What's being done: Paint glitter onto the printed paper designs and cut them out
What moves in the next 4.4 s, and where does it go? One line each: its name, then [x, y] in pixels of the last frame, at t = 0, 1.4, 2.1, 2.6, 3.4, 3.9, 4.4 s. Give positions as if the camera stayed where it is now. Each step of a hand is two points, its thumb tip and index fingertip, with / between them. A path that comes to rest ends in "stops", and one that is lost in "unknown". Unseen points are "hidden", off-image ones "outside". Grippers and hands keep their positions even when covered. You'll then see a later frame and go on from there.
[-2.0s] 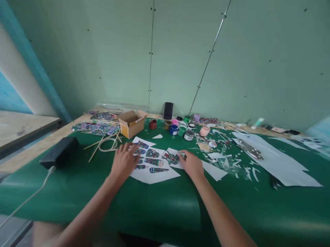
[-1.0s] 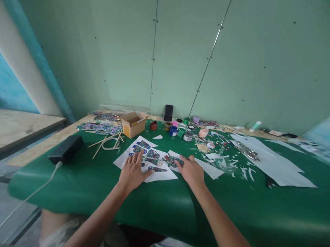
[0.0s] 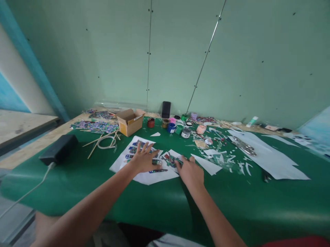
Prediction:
large paper sheet with several printed designs: [144, 163] [137, 150] [135, 149] [138, 150] stops
small paper piece with one printed design: [171, 161] [179, 161] [176, 162] [176, 153] [174, 151] stops
clear plastic sheet: hidden hidden hidden hidden [131, 113] [124, 67] [164, 144]
green craft knife: [178, 161] [150, 165] [188, 157] [184, 150] [181, 152] hidden hidden
left hand: [162, 166]/[159, 151] [119, 119]/[120, 119] [154, 152]/[155, 151] [119, 122]/[124, 129] [126, 102]/[125, 103] [113, 60]/[103, 44] [149, 125]/[151, 99]
right hand: [178, 160]/[182, 159] [150, 166]/[146, 159] [184, 158]/[187, 158] [183, 150]/[184, 151] [180, 151]/[180, 151] [175, 133]/[177, 129] [195, 112]/[200, 104]

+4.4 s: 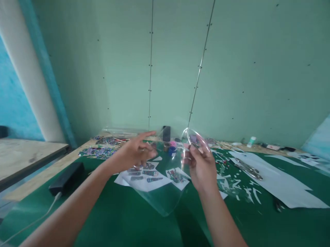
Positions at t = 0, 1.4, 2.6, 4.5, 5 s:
clear plastic sheet: [168, 172] [203, 232] outside [211, 244] [189, 238]
left hand: [154, 155]/[155, 133] [176, 217]/[172, 215] [159, 217]/[160, 213] [95, 243]/[87, 241] unknown
right hand: [190, 144]/[196, 134] [242, 212]/[238, 211] outside/[175, 223] outside/[200, 201] outside/[192, 210]

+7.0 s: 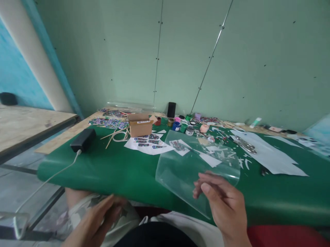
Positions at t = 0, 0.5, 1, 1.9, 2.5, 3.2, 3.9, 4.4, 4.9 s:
large paper sheet with several printed designs: [148, 144] [148, 144] [148, 144] [148, 144] [148, 144] [148, 144] [150, 125] stops
small paper piece with one printed design: [180, 146] [180, 146] [180, 146] [180, 146] [180, 146] [191, 132] [161, 149] [163, 152] [179, 137]
clear plastic sheet: [195, 170] [189, 194] [190, 205] [174, 205] [173, 200] [157, 169] [155, 151] [155, 151] [158, 151]
left hand: [122, 206]/[125, 200] [173, 154]/[179, 154] [177, 162]/[173, 165] [171, 159]/[172, 157] [159, 154]/[161, 152] [117, 131]/[126, 144] [135, 128]/[130, 124] [163, 157]/[161, 136] [139, 153]/[138, 145]
right hand: [202, 184]/[199, 177] [276, 206]/[207, 178] [201, 174]/[183, 170] [181, 171]/[177, 177] [191, 154]/[191, 150] [196, 135]/[192, 130] [166, 156]/[161, 149] [164, 158]/[157, 151] [182, 144]/[174, 137]

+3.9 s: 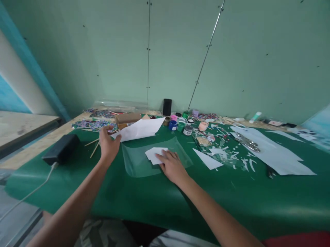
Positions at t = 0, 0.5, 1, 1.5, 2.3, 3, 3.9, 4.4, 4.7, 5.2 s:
small cardboard box: [128, 119] [128, 119] [128, 119] [128, 119] [128, 119] [128, 127] [129, 133] stops
large paper sheet with several printed designs: [140, 129] [138, 132] [138, 132] [138, 132] [136, 140] [134, 148] stops
small paper piece with one printed design: [156, 155] [158, 158] [176, 140] [180, 147] [180, 147] [180, 147] [180, 147] [180, 146] [190, 137] [156, 134]
clear plastic sheet: [150, 158] [150, 158] [152, 158] [123, 168] [146, 149] [142, 151] [163, 148] stops
left hand: [123, 133]/[117, 128] [157, 169]/[155, 142] [128, 164]/[128, 152] [98, 179]/[94, 158] unknown
right hand: [162, 163]/[156, 155] [159, 165]/[151, 158] [180, 148]/[170, 140] [149, 181]/[151, 145] [173, 157]/[156, 149] [148, 156]/[145, 155] [153, 163]/[148, 155] [184, 146]/[187, 138] [193, 137]/[193, 134] [161, 147]/[160, 144]

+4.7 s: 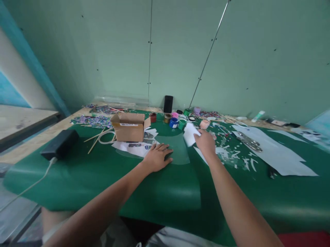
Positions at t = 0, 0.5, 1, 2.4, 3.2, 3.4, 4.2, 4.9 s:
small paper piece with one printed design: [191, 134] [156, 130] [153, 149] [162, 168] [163, 171] [163, 170] [164, 176] [161, 178]
green craft knife: hidden hidden hidden [169, 158] hidden hidden [174, 161] [178, 162]
left hand: [172, 159]/[174, 150] [159, 134]/[159, 134] [150, 150]/[152, 138] [167, 183]/[169, 173] [168, 184]/[169, 173] [168, 183]/[169, 173] [165, 190]/[169, 178] [162, 191]/[166, 180]
right hand: [194, 134]/[194, 131] [160, 143]/[159, 141] [196, 141]/[195, 138] [168, 158]/[165, 157] [169, 161]/[171, 162] [175, 162]/[176, 163] [173, 162]/[169, 158] [175, 163]/[170, 158]

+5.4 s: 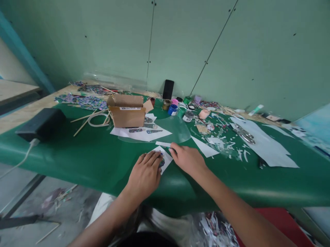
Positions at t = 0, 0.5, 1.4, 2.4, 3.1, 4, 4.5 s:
small paper piece with one printed design: [161, 160] [162, 160] [167, 164] [172, 165] [174, 164] [175, 165] [169, 170]
green craft knife: hidden hidden hidden hidden [183, 165] [195, 173] [181, 150]
left hand: [158, 166]/[164, 156] [159, 167]/[164, 157] [166, 166]/[167, 159] [171, 168]/[172, 158] [174, 168]/[172, 158] [174, 169]/[173, 158] [165, 171]/[170, 165]
right hand: [171, 150]/[172, 150] [170, 153]/[171, 152] [180, 160]/[181, 162] [182, 160]/[182, 161] [187, 169]/[187, 171] [198, 175]/[199, 178] [176, 153]/[180, 149]

